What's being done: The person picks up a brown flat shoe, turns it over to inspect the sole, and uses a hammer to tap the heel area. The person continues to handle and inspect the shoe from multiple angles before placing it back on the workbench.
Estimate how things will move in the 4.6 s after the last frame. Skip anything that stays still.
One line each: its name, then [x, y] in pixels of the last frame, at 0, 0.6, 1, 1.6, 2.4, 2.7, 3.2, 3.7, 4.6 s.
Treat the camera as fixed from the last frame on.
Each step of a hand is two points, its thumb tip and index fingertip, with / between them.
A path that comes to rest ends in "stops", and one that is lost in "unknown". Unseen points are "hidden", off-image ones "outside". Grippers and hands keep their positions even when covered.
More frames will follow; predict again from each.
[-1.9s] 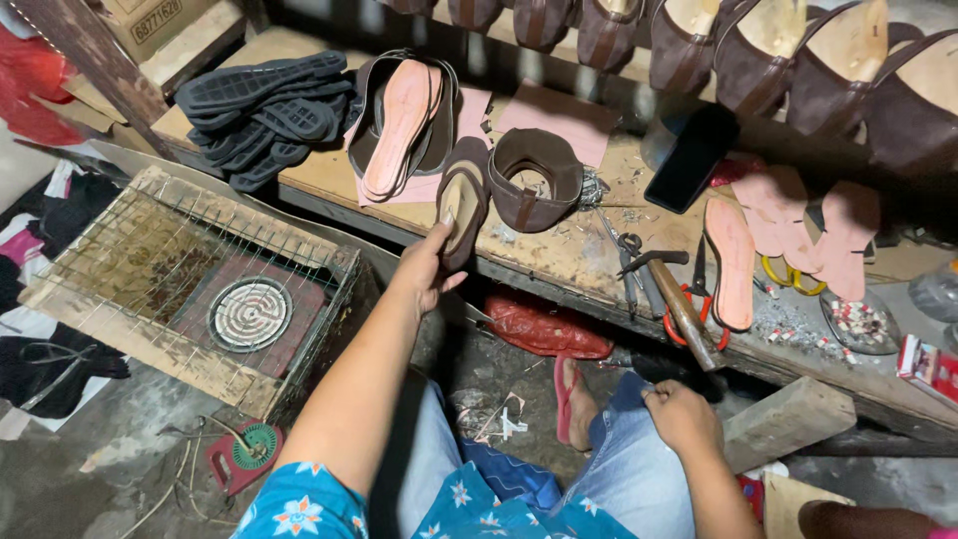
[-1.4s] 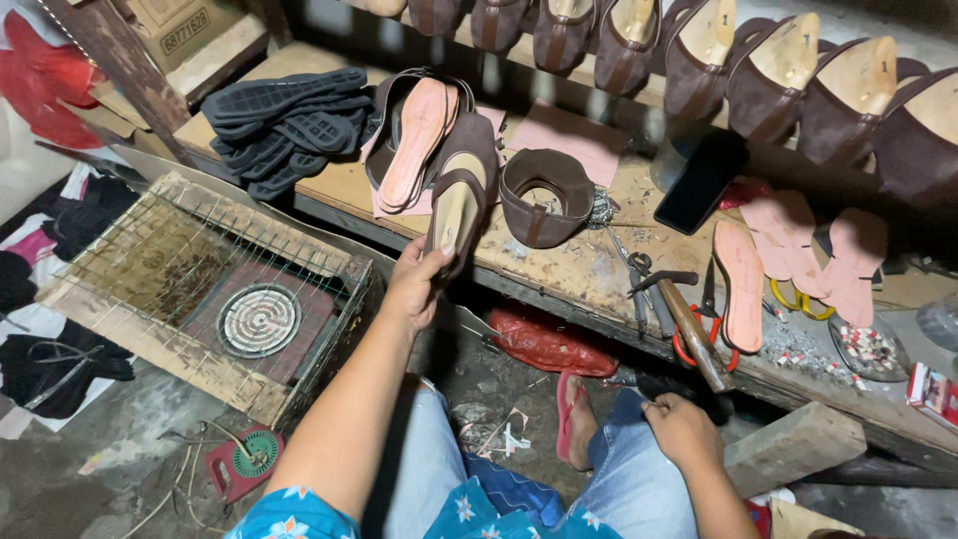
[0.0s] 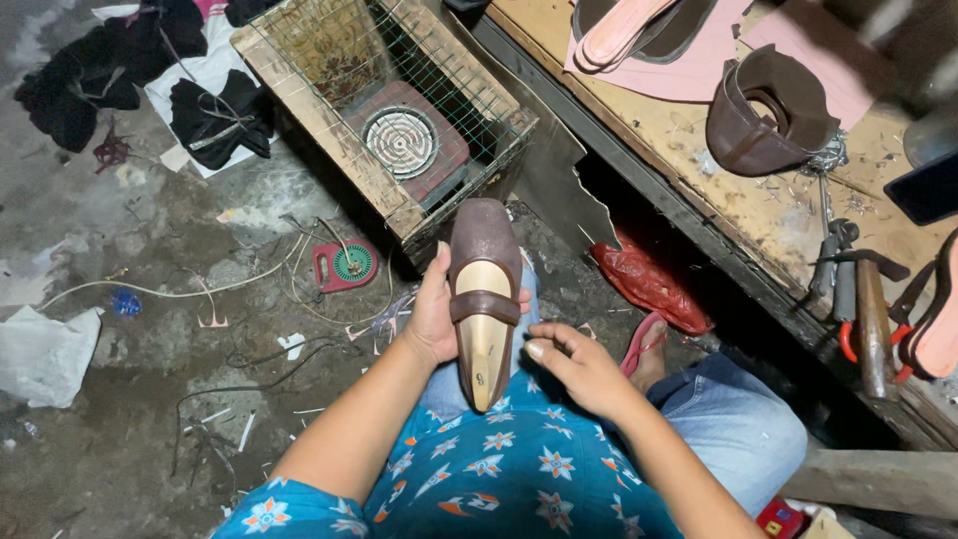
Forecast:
brown strapped flat shoe on a wooden last: [485, 299] [467, 295] [467, 303] [484, 281] [498, 246] [498, 264] [505, 280] [516, 274] [513, 271]
left hand: [435, 242]/[513, 264] [411, 241]/[491, 256] [416, 251]/[490, 268] [439, 224]/[511, 252] [461, 194]/[528, 217] [467, 212]/[531, 236] [473, 225]/[538, 251] [493, 214]/[554, 248] [487, 210]/[551, 244]
right hand: [535, 349]/[531, 334] [701, 325]/[720, 328] [679, 317]/[701, 332] [715, 325]/[725, 339] [718, 329]/[730, 340] [721, 331]/[729, 345] [721, 334]/[733, 349] [648, 226]/[685, 171] [660, 210]/[712, 155]

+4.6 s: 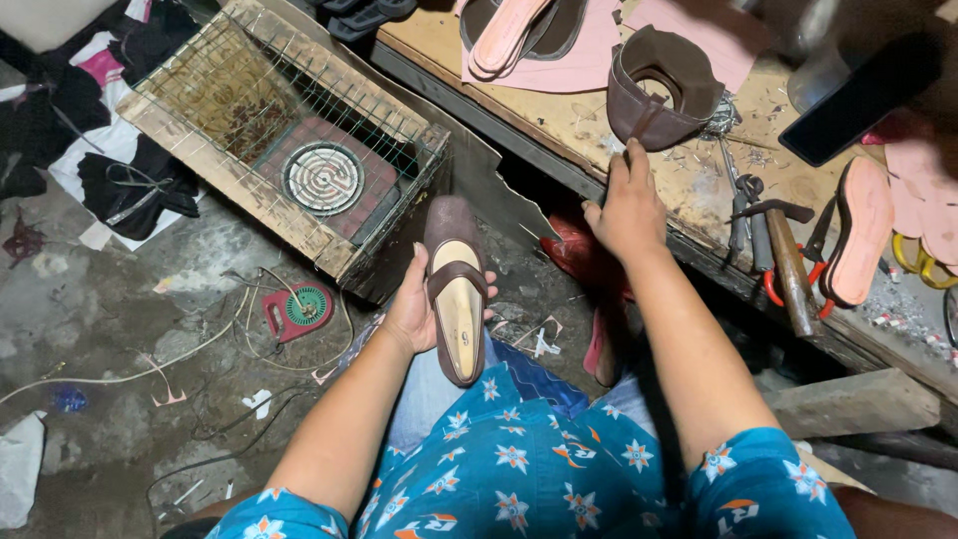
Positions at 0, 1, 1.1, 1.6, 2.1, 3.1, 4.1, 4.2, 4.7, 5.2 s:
brown strapped flat shoe on a wooden last: [455, 289] [454, 285] [455, 286] [453, 285] [452, 285] [448, 291] [455, 243] [464, 239] [540, 266] [551, 278]
left hand: [413, 237]/[485, 256] [413, 234]/[485, 247] [414, 233]/[485, 247] [411, 231]/[485, 247] [409, 231]/[483, 246] [405, 239]/[480, 257] [446, 243]/[456, 203] [480, 257]/[459, 199] [511, 298]/[495, 250] [507, 340]/[484, 273]
right hand: [579, 203]/[613, 143] [580, 212]/[609, 154] [580, 213]/[608, 155] [580, 215]/[607, 156] [577, 217]/[604, 156] [577, 219]/[606, 157] [572, 211]/[601, 157] [561, 203]/[581, 165] [566, 263]/[562, 234] [592, 259]/[579, 237]

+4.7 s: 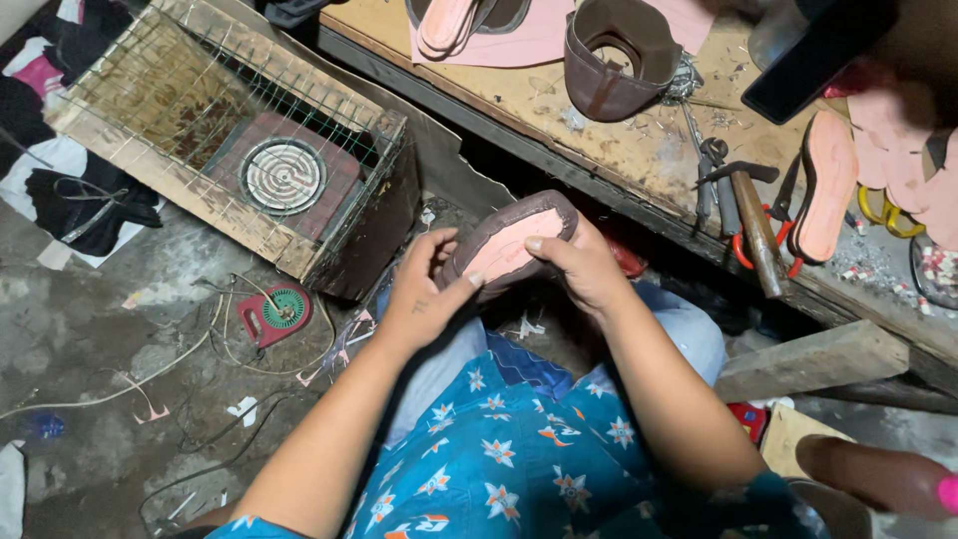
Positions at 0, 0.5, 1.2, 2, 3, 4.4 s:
brown strapped flat shoe on a wooden last: [506, 247] [520, 258] [515, 259] [521, 259] [505, 274] [400, 282]
left hand: [479, 282]/[459, 235] [481, 324]/[452, 259] [469, 316]/[447, 262] [471, 316]/[451, 281] [500, 315]/[447, 253] [328, 251]/[400, 236]
right hand: [532, 242]/[526, 213] [558, 236]/[545, 214] [562, 237]/[543, 218] [563, 240]/[551, 219] [505, 288]/[511, 242] [451, 373]/[437, 331]

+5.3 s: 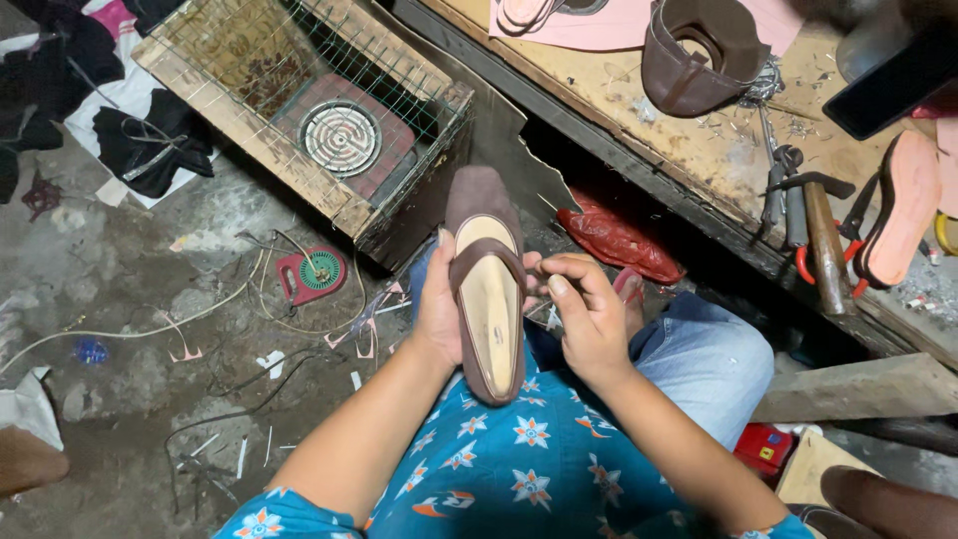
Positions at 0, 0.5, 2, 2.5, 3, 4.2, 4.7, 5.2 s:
brown strapped flat shoe on a wooden last: [486, 281] [516, 294] [581, 295] [580, 293] [581, 291] [581, 286] stops
wooden-handled cobbler's hammer: [825, 238] [825, 238] [811, 222] [720, 328] [678, 356] [653, 350] [689, 330] [689, 341]
left hand: [435, 231]/[516, 247] [457, 247]/[549, 256] [541, 308]/[569, 255] [557, 314]/[564, 256] [558, 311]/[571, 261] [578, 291]/[567, 259] stops
right hand: [556, 284]/[544, 268] [574, 276]/[574, 249] [781, 252]/[831, 214] [692, 344]/[715, 322] [651, 370]/[670, 354] [643, 368]/[655, 350] [680, 353]/[698, 330] [678, 354]/[699, 335]

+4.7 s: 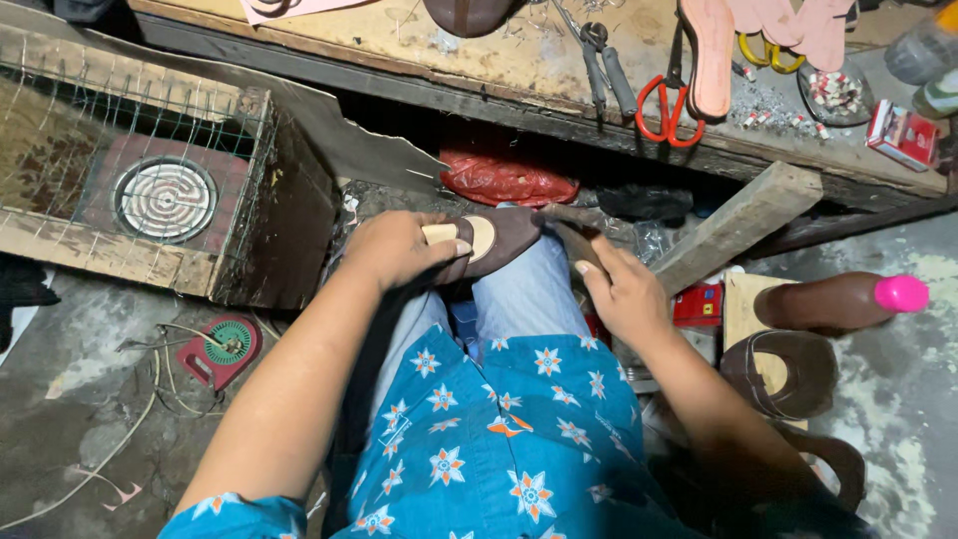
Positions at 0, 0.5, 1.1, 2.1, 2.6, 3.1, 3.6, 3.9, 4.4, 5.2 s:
brown strapped flat shoe on a wooden last: [469, 244] [473, 243] [456, 245] [475, 250] [468, 276] [468, 278] [471, 294] [475, 274] [454, 240] [463, 248]
wooden-handled cobbler's hammer: [579, 246] [583, 257] [558, 252] [592, 266] [627, 269] [621, 286] [559, 281] [635, 264] [607, 281] [628, 269]
left hand: [464, 253]/[444, 222] [465, 255]/[442, 223] [463, 246]/[431, 236] [463, 280]/[449, 224] [453, 319]/[455, 254] [448, 313]/[455, 259] [466, 343]/[447, 264] [457, 326]/[449, 251] [439, 199]/[410, 216] [452, 211]/[421, 227]
right hand: [587, 270]/[595, 240] [585, 272]/[598, 245] [562, 276]/[574, 244] [591, 283]/[601, 269] [631, 271]/[633, 237] [616, 296]/[620, 259] [574, 314]/[572, 273] [634, 292]/[647, 246] [608, 309]/[630, 266] [615, 282]/[626, 248]

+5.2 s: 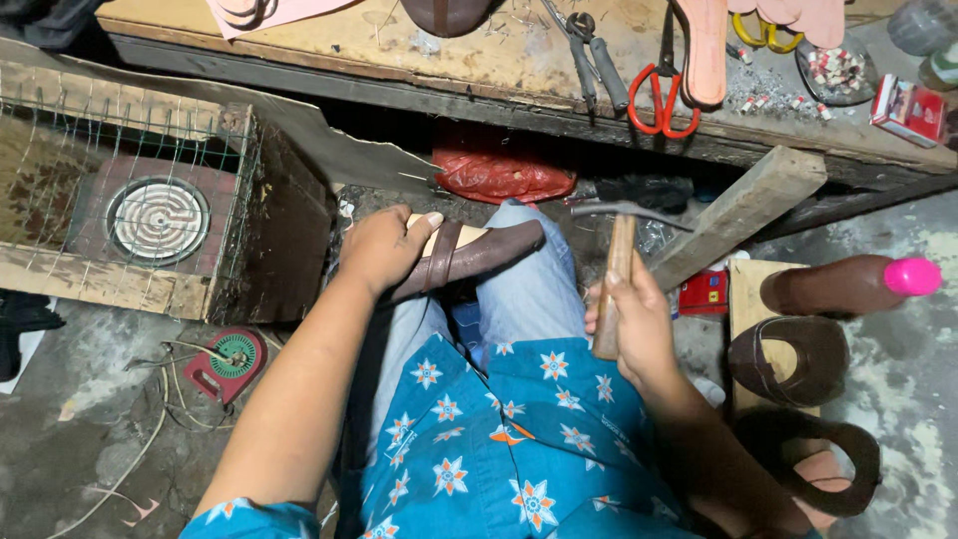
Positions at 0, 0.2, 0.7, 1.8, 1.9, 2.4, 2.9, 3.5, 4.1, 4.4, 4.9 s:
brown strapped flat shoe on a wooden last: [452, 253] [453, 257] [466, 278] [426, 213] [418, 229] [368, 238] [382, 261] [461, 346] [440, 272] [443, 268] [451, 281]
wooden-handled cobbler's hammer: [618, 266] [605, 278] [636, 137] [654, 89] stops
left hand: [437, 218]/[409, 235] [436, 221]/[406, 238] [438, 274]/[417, 266] [372, 232]/[416, 217] [376, 225]/[450, 229] [297, 214]/[375, 201] [325, 227]/[385, 223] [436, 279]/[480, 269] [410, 277]/[464, 257] [378, 270]/[462, 252] [391, 289]/[454, 271]
right hand: [607, 280]/[616, 244] [601, 289]/[605, 252] [635, 179]/[652, 130] [483, 279]/[432, 240] [477, 281]/[424, 258] [482, 280]/[448, 294] [464, 284]/[446, 261] [443, 309]/[452, 321] [511, 222]/[493, 196] [494, 236]/[473, 175] [497, 316]/[469, 200]

